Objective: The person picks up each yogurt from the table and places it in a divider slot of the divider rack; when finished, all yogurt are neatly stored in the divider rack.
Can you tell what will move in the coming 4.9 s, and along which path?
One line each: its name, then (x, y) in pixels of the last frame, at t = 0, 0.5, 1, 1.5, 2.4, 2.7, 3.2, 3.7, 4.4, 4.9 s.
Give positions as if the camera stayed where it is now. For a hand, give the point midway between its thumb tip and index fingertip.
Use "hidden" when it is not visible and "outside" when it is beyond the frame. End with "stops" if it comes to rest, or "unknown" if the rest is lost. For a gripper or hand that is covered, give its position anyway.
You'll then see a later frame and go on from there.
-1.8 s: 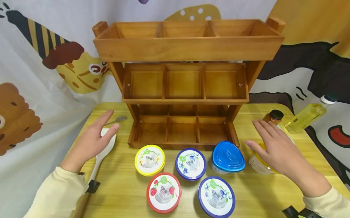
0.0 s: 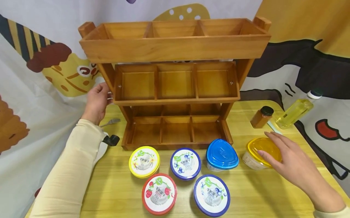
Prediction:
yogurt cup with yellow triangular lid: (260, 154) (260, 154) (260, 154) (261, 154) (263, 150) (265, 141) (248, 127) (230, 123) (218, 122) (213, 125)
right hand: (264, 143) (269, 145) (270, 150) (269, 151) (271, 148) (273, 140) (256, 126) (237, 120) (223, 120) (217, 121)

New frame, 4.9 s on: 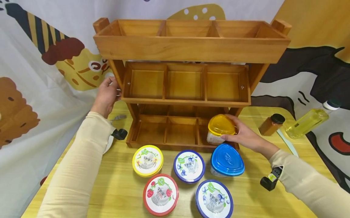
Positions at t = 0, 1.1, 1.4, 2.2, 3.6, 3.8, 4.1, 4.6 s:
right hand: (225, 125) (234, 124) (246, 123) (247, 144) (234, 158) (233, 157) stops

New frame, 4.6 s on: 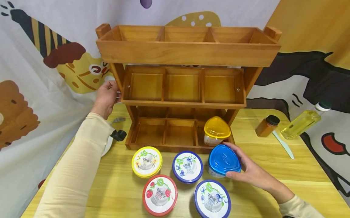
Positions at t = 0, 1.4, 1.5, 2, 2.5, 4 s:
yogurt cup with blue triangular lid: (224, 162) (230, 159) (232, 158) (231, 152) (220, 143) (189, 131)
right hand: (228, 157) (235, 156) (236, 155) (236, 149) (226, 139) (192, 128)

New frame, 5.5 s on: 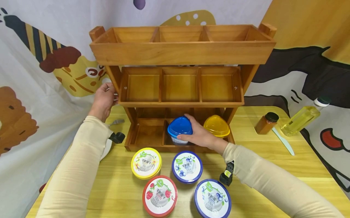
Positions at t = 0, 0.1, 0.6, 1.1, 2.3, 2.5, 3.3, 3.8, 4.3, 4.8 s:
right hand: (182, 125) (183, 124) (186, 125) (204, 128) (221, 183) (220, 187) (216, 191) (216, 193) stops

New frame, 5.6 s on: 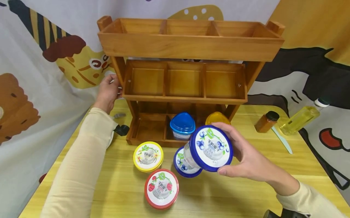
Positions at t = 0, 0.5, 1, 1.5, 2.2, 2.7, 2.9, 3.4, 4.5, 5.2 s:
round blueberry yogurt cup: (210, 149) (185, 131) (165, 123) (156, 121) (147, 120) (145, 120) (145, 120) (145, 123) stops
right hand: (216, 147) (189, 127) (168, 120) (157, 117) (147, 115) (144, 115) (144, 115) (146, 119) (147, 121) (178, 124)

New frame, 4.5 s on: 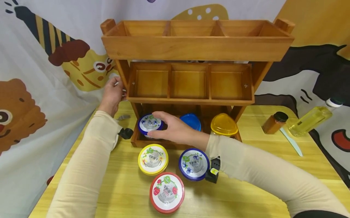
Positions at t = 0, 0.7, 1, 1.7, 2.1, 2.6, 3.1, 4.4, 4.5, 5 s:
round blueberry yogurt cup: (194, 164) (194, 164) (194, 164) (194, 164) (194, 164) (194, 164) (195, 165) (194, 165) (195, 165) (208, 155)
right hand: (151, 123) (183, 127) (202, 132) (223, 150) (215, 157) (206, 163) (201, 165) (198, 166) (199, 166) (213, 156)

